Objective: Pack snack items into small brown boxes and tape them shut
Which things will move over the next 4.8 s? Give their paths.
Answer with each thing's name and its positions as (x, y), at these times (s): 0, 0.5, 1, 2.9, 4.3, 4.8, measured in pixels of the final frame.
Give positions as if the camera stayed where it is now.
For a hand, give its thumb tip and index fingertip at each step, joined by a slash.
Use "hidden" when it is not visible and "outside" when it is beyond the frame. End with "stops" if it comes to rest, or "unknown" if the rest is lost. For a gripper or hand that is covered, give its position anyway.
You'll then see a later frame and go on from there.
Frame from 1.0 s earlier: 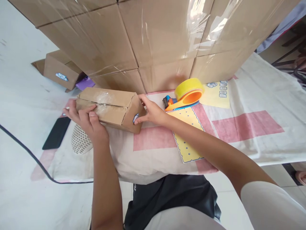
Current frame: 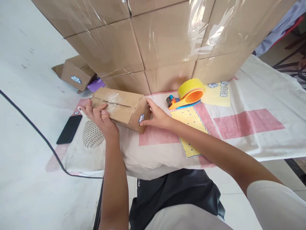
taped brown cardboard box: (120, 109) (104, 93) hidden hidden (264, 46) (264, 46)
open brown cardboard box: (76, 73) (76, 73) (76, 73) (77, 66) (120, 114) (120, 114)
left hand: (103, 112)/(107, 107) (95, 123)/(81, 111) (126, 121)/(123, 107) (93, 81)/(63, 62) (115, 147)/(125, 146) (97, 84)/(93, 81)
right hand: (139, 128)/(140, 99) (143, 130)/(167, 81) unknown

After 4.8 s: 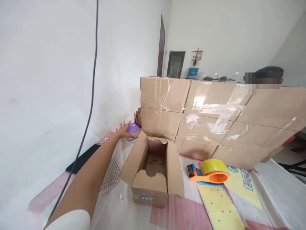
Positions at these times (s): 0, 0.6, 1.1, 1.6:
purple tissue pack: (133, 130) (143, 149) (151, 154) (153, 160)
left hand: (132, 128)/(130, 124) (134, 168)/(142, 129) (145, 171)/(155, 147) (155, 164)/(147, 175)

